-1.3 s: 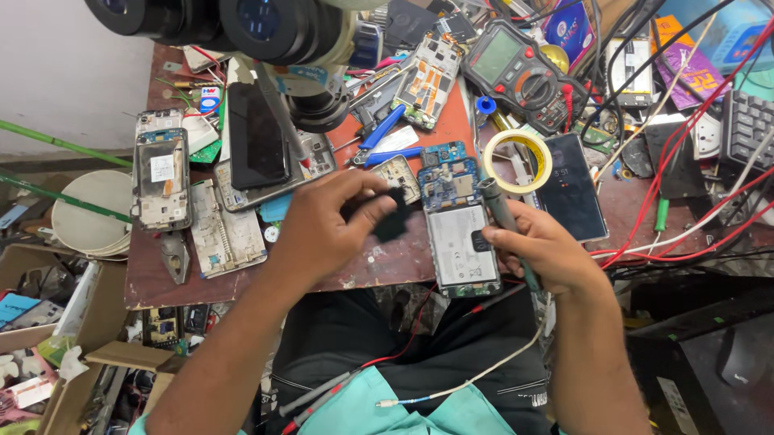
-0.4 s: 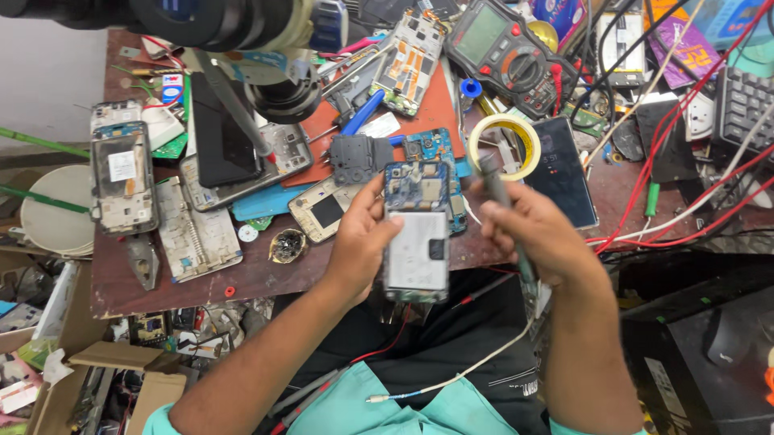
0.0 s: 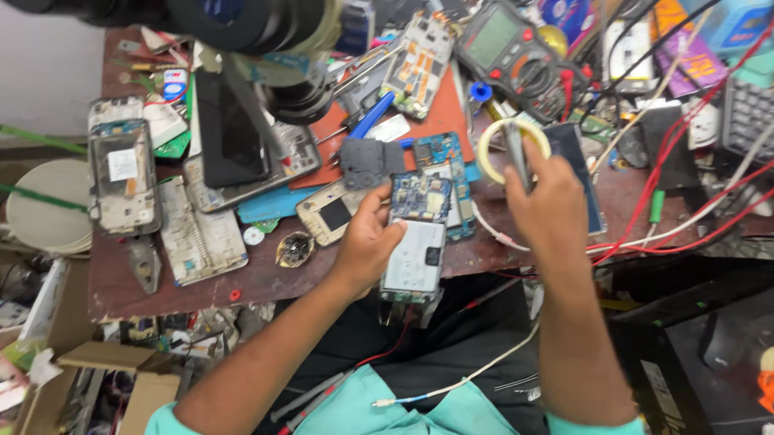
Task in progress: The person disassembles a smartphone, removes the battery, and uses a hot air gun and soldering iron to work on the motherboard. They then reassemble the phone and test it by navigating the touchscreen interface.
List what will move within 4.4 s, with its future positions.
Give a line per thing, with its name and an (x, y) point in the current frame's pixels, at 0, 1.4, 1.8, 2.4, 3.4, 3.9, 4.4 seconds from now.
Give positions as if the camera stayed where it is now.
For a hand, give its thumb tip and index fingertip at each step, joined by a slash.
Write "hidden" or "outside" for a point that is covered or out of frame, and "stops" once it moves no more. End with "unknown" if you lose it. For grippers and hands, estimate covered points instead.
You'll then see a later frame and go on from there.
opened smartphone with blue motherboard and white battery: (415, 238) (419, 258) (413, 256) (411, 256) (412, 263) (417, 266) (416, 239)
silver electric screwdriver: (518, 157) (481, 128) stops
blue phone chassis with white label: (445, 176) (445, 176) (445, 176) (439, 172) (425, 53) stops
left hand: (404, 224)/(403, 183) (412, 245)/(409, 187) (404, 240)/(400, 184) (398, 238)/(394, 181) (408, 247)/(412, 202) (418, 302)/(425, 207) (411, 271)/(433, 196)
right hand: (505, 169)/(526, 137) outside/(507, 425) outside (458, 209)/(461, 176) outside outside (626, 168)/(616, 145)

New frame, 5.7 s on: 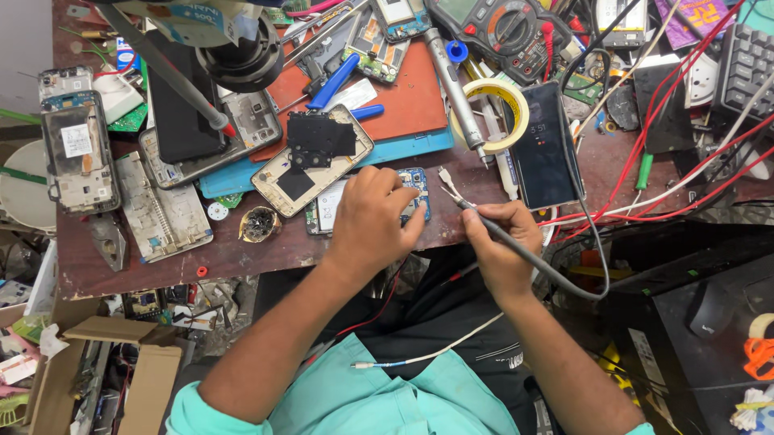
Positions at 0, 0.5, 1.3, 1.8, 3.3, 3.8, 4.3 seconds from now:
soldering iron with dark grey handle: (514, 245) (515, 244) (520, 259) (522, 260) (525, 257) stops
left hand: (422, 212)/(417, 197) (429, 210)/(426, 201) (429, 216)/(424, 214) (428, 214)/(421, 211) (421, 225)/(416, 210) (416, 222)/(415, 218) (420, 222)/(419, 218)
right hand: (469, 214)/(480, 212) (471, 215)/(476, 202) (467, 229)/(474, 222) (465, 231)/(471, 221) (472, 234)/(478, 223) (463, 241)/(470, 229) (464, 238)/(473, 228)

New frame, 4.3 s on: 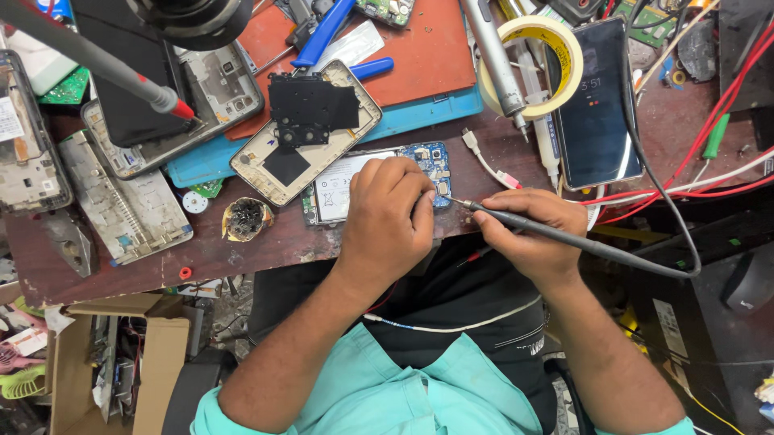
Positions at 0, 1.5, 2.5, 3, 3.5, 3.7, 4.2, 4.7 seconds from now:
soldering iron with dark grey handle: (554, 233) (561, 202) (571, 203) outside hidden hidden hidden hidden
left hand: (431, 197)/(431, 193) (418, 79)/(404, 75) (434, 186)/(420, 180) (442, 201)/(428, 178) (448, 218)/(427, 210) (447, 217)/(427, 211) (441, 198)/(419, 195) (441, 193)/(422, 184)
right hand: (480, 212)/(491, 200) (505, 187)/(514, 180) (514, 181)/(523, 173) outside outside outside outside (558, 41)/outside

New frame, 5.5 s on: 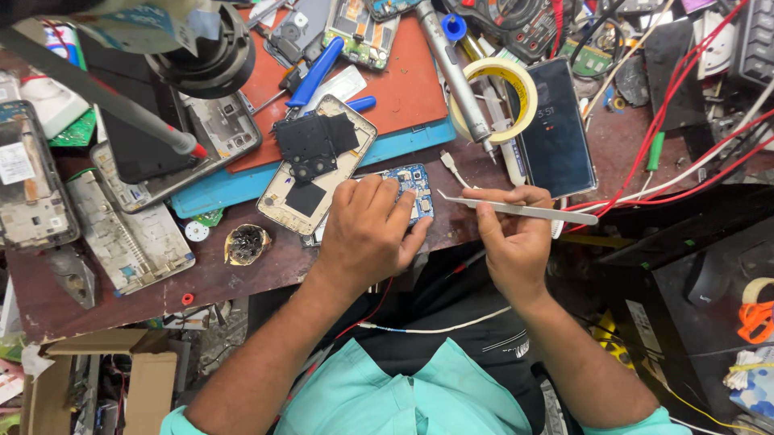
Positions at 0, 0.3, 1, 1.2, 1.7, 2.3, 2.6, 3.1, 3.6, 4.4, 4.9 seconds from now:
curved metal tweezers: (522, 210) (521, 222) (514, 204) (507, 205) (512, 231) (516, 208) (518, 213) (516, 216) (512, 217) (507, 217) (474, 188)
left hand: (426, 220)/(410, 193) (428, 226)/(410, 202) (428, 226)/(408, 212) (427, 226)/(407, 215) (430, 225)/(408, 216) (431, 220)/(426, 194) (429, 214)/(423, 201) (431, 207)/(421, 202) (429, 208)/(420, 197) (405, 182)/(402, 178) (425, 224)/(430, 206)
right hand: (484, 206)/(508, 196) (482, 217)/(512, 207) (481, 201)/(495, 193) (478, 201)/(495, 192) (465, 220)/(489, 213) (483, 200)/(500, 191) (486, 200)/(507, 194) (488, 202)/(510, 197) (486, 203)/(508, 197) (519, 199)/(520, 187) (449, 214)/(433, 218)

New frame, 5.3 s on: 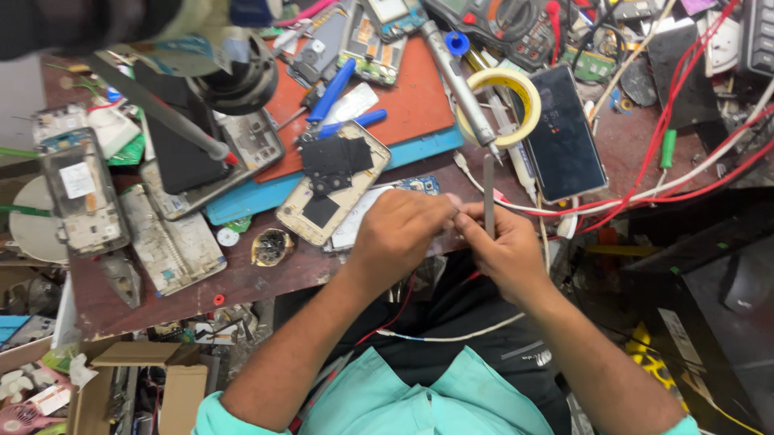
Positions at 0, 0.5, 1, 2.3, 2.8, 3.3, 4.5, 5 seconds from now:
black motherboard cover: (334, 161) (334, 161) (334, 161) (334, 161) (334, 161) (334, 161) (331, 161) (430, 111)
curved metal tweezers: (489, 199) (497, 192) (482, 197) hidden hidden hidden hidden (458, 198)
left hand: (441, 225)/(449, 207) (446, 225)/(452, 219) (439, 225)/(443, 219) (469, 235)/(455, 219) (472, 231)/(459, 215) (469, 226)/(455, 216) (439, 266)/(429, 264) (450, 244)/(441, 240)

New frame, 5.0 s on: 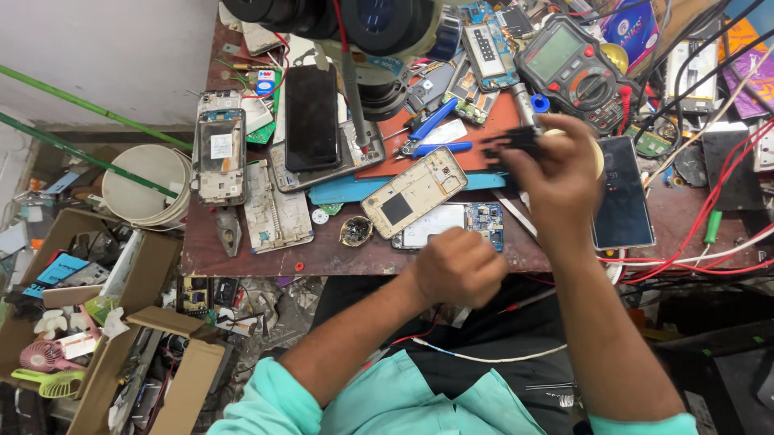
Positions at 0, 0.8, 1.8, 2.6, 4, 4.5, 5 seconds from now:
black motherboard cover: (514, 147) (546, 221) (436, 257) (466, 278) (479, 256) (489, 257) (489, 257)
beige phone back cover with black patch: (414, 192) (448, 173) (430, 98) (430, 98) (426, 119) (336, 171) (315, 127)
left hand: (496, 269)/(489, 264) (439, 198)/(433, 159) (428, 253)/(432, 229) (461, 274)/(462, 257) (406, 159)/(406, 155) (321, 209)/(331, 187) (340, 163)/(351, 146)
right hand: (511, 158)/(541, 126) (545, 224)/(568, 218) (447, 271)/(449, 248) (469, 281)/(486, 261) (476, 265)/(470, 262) (498, 252)/(496, 251) (497, 253)/(493, 252)

